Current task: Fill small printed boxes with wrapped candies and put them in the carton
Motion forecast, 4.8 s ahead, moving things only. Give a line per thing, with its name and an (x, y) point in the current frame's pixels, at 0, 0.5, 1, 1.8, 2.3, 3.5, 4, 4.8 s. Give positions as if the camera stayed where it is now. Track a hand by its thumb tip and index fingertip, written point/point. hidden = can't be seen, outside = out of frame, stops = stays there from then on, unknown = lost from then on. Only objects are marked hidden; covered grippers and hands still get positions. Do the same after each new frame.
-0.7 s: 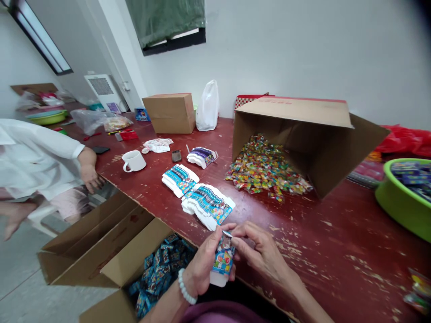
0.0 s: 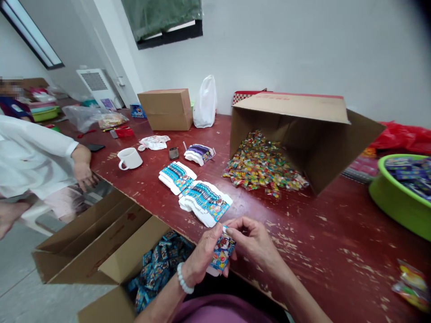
small blue printed box: (222, 252) (222, 251) (211, 241) (223, 236) (233, 251) (214, 250) (214, 250) (199, 248)
yellow and red wrapped candy: hidden hidden (249, 208) (244, 222) hidden hidden hidden hidden
left hand: (223, 225)/(238, 225) (222, 225)/(228, 220) (216, 237)/(209, 224) (223, 237)/(218, 223) (239, 258)/(244, 237) (218, 221)/(229, 226) (215, 222)/(231, 229) (202, 227)/(208, 224)
right hand: (227, 228)/(228, 234) (229, 225)/(224, 227) (249, 212)/(245, 207) (247, 218)/(251, 219) (238, 226)/(238, 232) (222, 236)/(221, 237) (220, 232)/(220, 237) (203, 272)/(204, 223)

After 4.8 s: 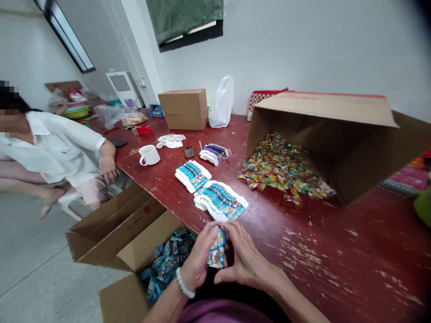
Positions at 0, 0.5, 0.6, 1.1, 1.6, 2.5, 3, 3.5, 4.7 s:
small blue printed box: (234, 210) (235, 210) (234, 208) (233, 241) (225, 247) (236, 261) (240, 269) (241, 258) (240, 247)
left hand: (219, 227)/(224, 224) (193, 225)/(190, 215) (203, 221)/(201, 210) (236, 241)/(252, 244) (232, 250)/(247, 254) (248, 263)/(258, 275) (261, 288)/(257, 286) (265, 273)/(263, 265) (242, 255)/(229, 225)
right hand: (219, 272)/(220, 222) (234, 212)/(244, 200) (238, 207)/(246, 201) (242, 215)/(242, 214) (231, 232)/(233, 209) (251, 255)/(243, 245) (256, 271)/(251, 261) (254, 243)/(248, 250) (246, 242)/(248, 226)

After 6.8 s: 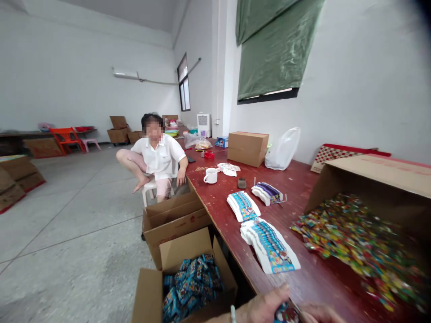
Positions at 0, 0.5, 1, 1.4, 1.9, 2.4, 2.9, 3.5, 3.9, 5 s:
small blue printed box: hidden hidden outside (296, 302) (305, 300) (304, 299) (314, 296) (316, 321) outside outside
yellow and red wrapped candy: hidden hidden hidden (402, 291) (372, 292) (388, 311) (366, 306) hidden hidden hidden

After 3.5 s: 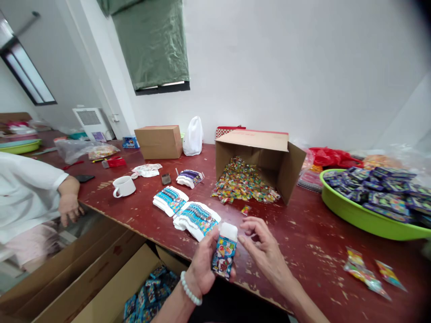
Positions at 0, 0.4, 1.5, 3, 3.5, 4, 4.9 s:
small blue printed box: (224, 254) (224, 261) (225, 277) hidden hidden hidden hidden
small blue printed box: (208, 223) (208, 223) (208, 223) (210, 225) (204, 232) (206, 239) (208, 244)
left hand: (222, 228)/(234, 235) (224, 235)/(229, 241) (221, 242)/(236, 260) (173, 223)/(174, 221) (203, 222)/(213, 230) (206, 232)/(218, 245) (220, 246)/(224, 249)
right hand: (240, 236)/(236, 230) (240, 250)/(234, 246) (225, 254)/(230, 256) (212, 226)/(219, 218) (216, 215)/(216, 218) (210, 228)/(211, 213) (218, 240)/(216, 235)

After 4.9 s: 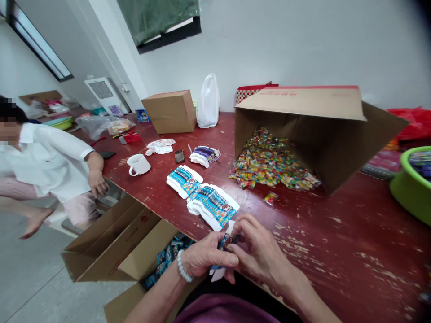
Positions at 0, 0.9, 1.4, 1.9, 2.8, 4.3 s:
small blue printed box: (223, 250) (232, 245) (229, 234) (229, 249) (231, 249) (236, 246)
left hand: (238, 263)/(243, 259) (248, 248)/(247, 248) (231, 229)/(216, 212) (232, 230)/(227, 226) (229, 221)/(246, 233) (236, 222)/(246, 227)
right hand: (235, 245)/(233, 240) (239, 232)/(235, 231) (237, 226)/(238, 210) (235, 223)/(236, 232) (239, 225)/(238, 229) (240, 233)/(236, 237)

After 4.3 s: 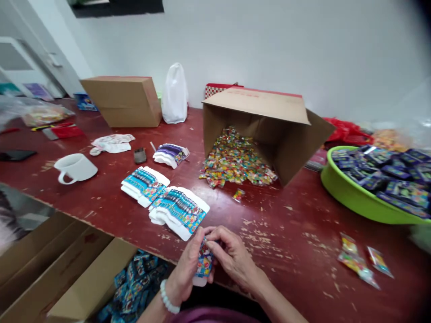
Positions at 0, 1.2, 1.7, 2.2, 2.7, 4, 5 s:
small blue printed box: (203, 259) (202, 235) (209, 253) (203, 254) (203, 259) (199, 269) hidden
yellow and red wrapped candy: (238, 195) (220, 225) (215, 231) hidden hidden hidden hidden
left hand: (204, 230)/(215, 231) (200, 236)/(190, 225) (219, 262)/(219, 234) (201, 226)/(213, 230) (203, 232)/(207, 233) (204, 237)/(216, 231) (151, 248)/(150, 239)
right hand: (208, 243)/(204, 247) (225, 223)/(226, 222) (226, 232)/(222, 234) (219, 240)/(219, 231) (213, 241)/(210, 234) (208, 257)/(206, 258) (195, 217)/(204, 207)

